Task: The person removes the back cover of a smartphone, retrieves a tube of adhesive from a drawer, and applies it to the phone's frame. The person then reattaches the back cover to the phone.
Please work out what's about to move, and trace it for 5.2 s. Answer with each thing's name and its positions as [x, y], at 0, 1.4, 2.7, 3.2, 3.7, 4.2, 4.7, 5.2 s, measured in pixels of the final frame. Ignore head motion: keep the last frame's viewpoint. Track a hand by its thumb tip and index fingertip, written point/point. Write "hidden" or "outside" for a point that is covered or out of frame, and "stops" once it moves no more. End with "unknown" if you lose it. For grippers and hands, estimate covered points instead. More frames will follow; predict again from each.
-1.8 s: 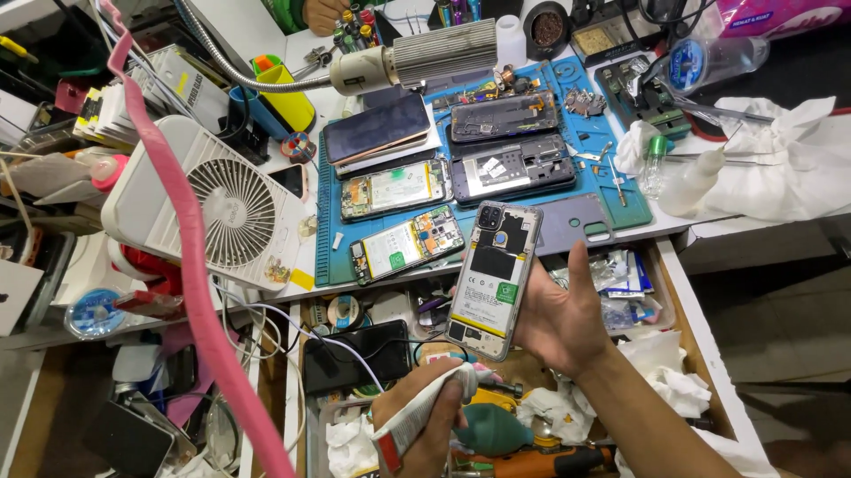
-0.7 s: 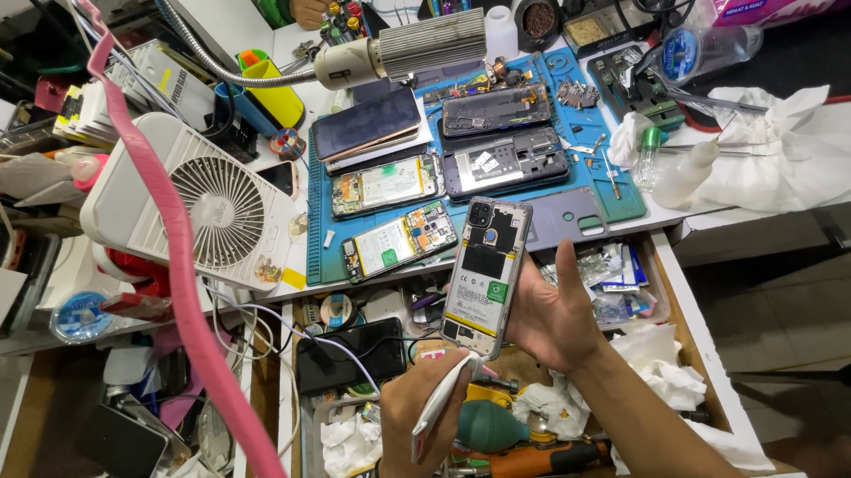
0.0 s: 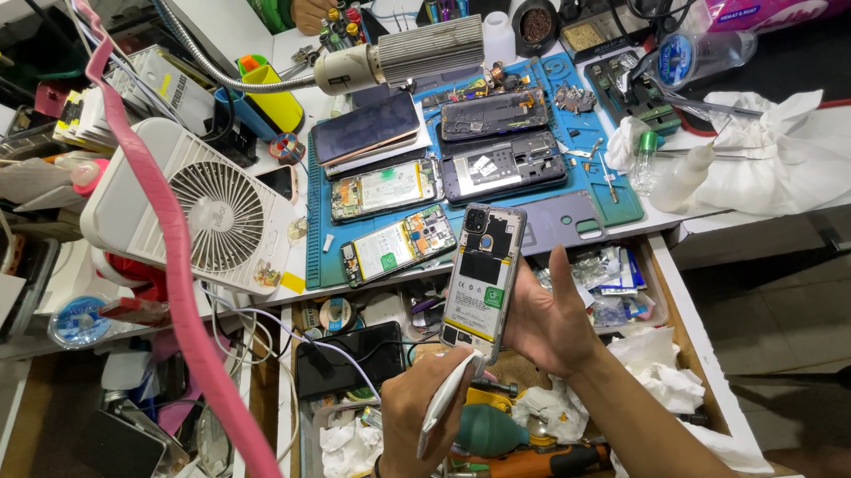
smartphone with exposed battery: [483, 283] [479, 286] [475, 289] [474, 293] [471, 297] stops
white adhesive tube: [447, 400] [448, 385] [450, 373] [450, 371] [450, 367] [449, 362] [448, 358] [445, 354]
left hand: [468, 367]/[473, 354] [464, 353]/[471, 340] [470, 344]/[470, 329] [468, 342]/[471, 325] [471, 337]/[473, 322] [470, 336]/[471, 317] [467, 328]/[470, 314] [466, 325]/[471, 310]
right hand: [564, 250]/[477, 237] [553, 253]/[469, 242] [548, 256]/[465, 245] [545, 257]/[462, 248] [541, 260]/[456, 248] [538, 262]/[452, 251] [536, 263]/[447, 254] [533, 266]/[446, 263]

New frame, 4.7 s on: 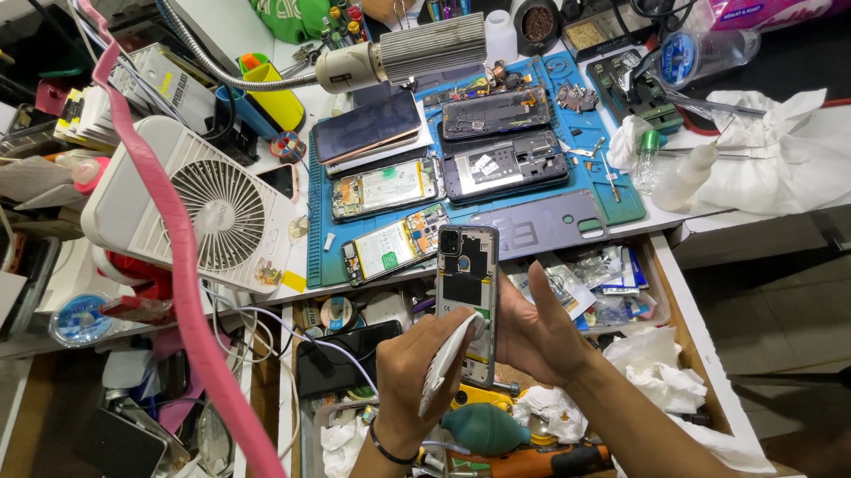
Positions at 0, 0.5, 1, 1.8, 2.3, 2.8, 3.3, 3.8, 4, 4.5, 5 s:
smartphone with exposed battery: [467, 301] [465, 300] [464, 300] [467, 318] [465, 322] [461, 324] stops
white adhesive tube: [448, 360] [445, 356] [445, 351] [441, 342] [438, 335] [435, 328] [430, 321] [427, 314] [425, 311] [422, 304] [418, 301]
left hand: [467, 330]/[470, 316] [467, 327]/[472, 312] [466, 325]/[469, 306] [464, 318]/[466, 297] [458, 314]/[464, 290] [455, 307]/[461, 283] [450, 297]/[454, 276] [448, 290]/[451, 266] [448, 288]/[450, 262] [442, 281]/[445, 256] [438, 277]/[442, 253]
right hand: [537, 265]/[448, 256] [533, 268]/[446, 264] [531, 272]/[448, 266] [528, 276]/[448, 270] [525, 279]/[444, 273] [523, 284]/[443, 280] [522, 286]/[442, 283] stops

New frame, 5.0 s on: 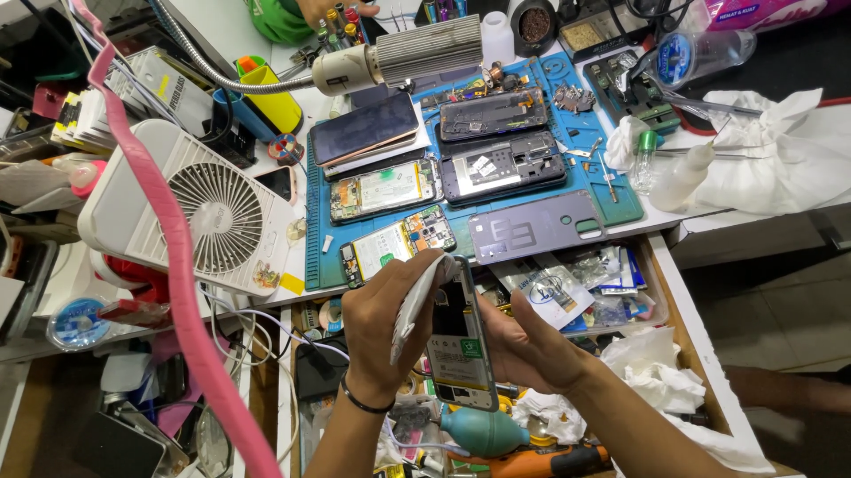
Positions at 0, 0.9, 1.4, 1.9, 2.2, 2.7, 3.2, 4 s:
smartphone with exposed battery: [456, 332] [456, 334] [456, 334] [456, 334] [457, 333] [461, 351] [466, 368] [527, 265]
white adhesive tube: [416, 304] [405, 299] [397, 296] [389, 296] [382, 296] [296, 272] [250, 299] [345, 382]
left hand: [436, 279]/[440, 255] [425, 274]/[427, 250] [417, 277]/[420, 252] [406, 267]/[412, 253] [401, 268]/[405, 251] [329, 251]/[354, 254] [258, 267]/[277, 249] [374, 382]/[370, 381]
right hand: [517, 293]/[436, 289] [521, 293]/[435, 292] [524, 292]/[438, 285] [527, 290]/[437, 289] [529, 289]/[440, 286] [533, 290]/[440, 296] [536, 296]/[443, 311] [631, 243]/[520, 207]

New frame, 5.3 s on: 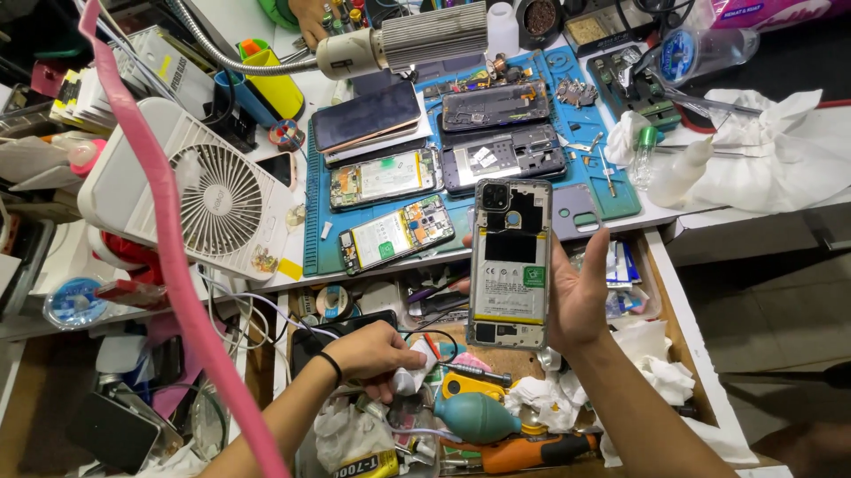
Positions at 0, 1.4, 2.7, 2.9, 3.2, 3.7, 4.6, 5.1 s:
smartphone with exposed battery: [511, 263] [663, 204] [503, 255] [497, 255] [496, 246] [489, 252] [512, 252] [502, 264]
white adhesive tube: [411, 370] [426, 357] [426, 357] [426, 357] [426, 357] [426, 357] hidden hidden
dark phone back cover: hidden [542, 215] [296, 256] [334, 269] [508, 270] [487, 270] [455, 270] [504, 260]
left hand: [428, 365]/[410, 380] [513, 258]/[508, 215] [318, 292]/[331, 239] [380, 313]/[343, 245] [543, 339]/[488, 247] [425, 324]/[443, 286] [480, 310]/[448, 264] [524, 307]/[488, 263]
right hand: [606, 233]/[498, 210] [758, 244]/[704, 153] [592, 243]/[512, 205] [582, 245]/[498, 220] [581, 257]/[505, 228] [594, 249]/[502, 219] [588, 255]/[502, 223] [572, 272]/[504, 232]

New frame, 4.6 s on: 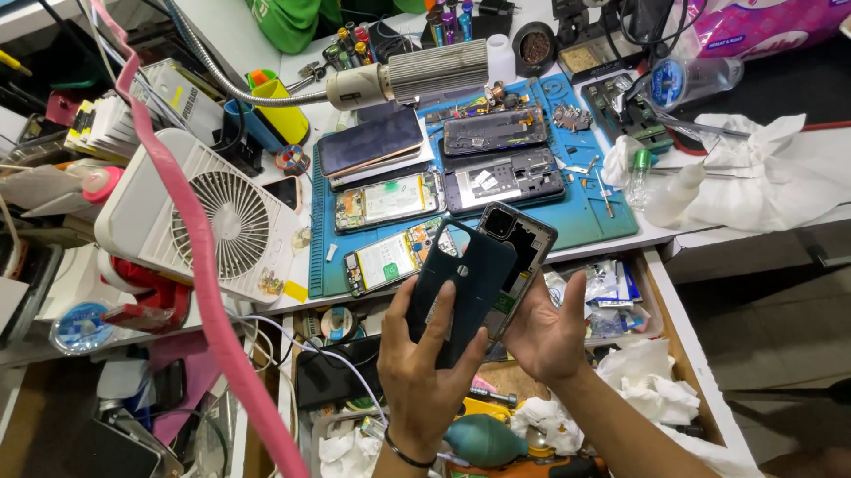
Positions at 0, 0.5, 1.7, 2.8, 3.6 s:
smartphone with exposed battery: [512, 272] [503, 285] [504, 284] [500, 283] [496, 282]
dark phone back cover: [457, 292] [504, 281] [505, 281] [502, 280] [497, 280]
left hand: [482, 330]/[450, 286] [525, 326]/[489, 284] stops
right hand: [586, 275]/[501, 244] [571, 291]/[504, 253] [565, 300]/[507, 256] [547, 295]/[501, 256] [522, 290]/[495, 255]

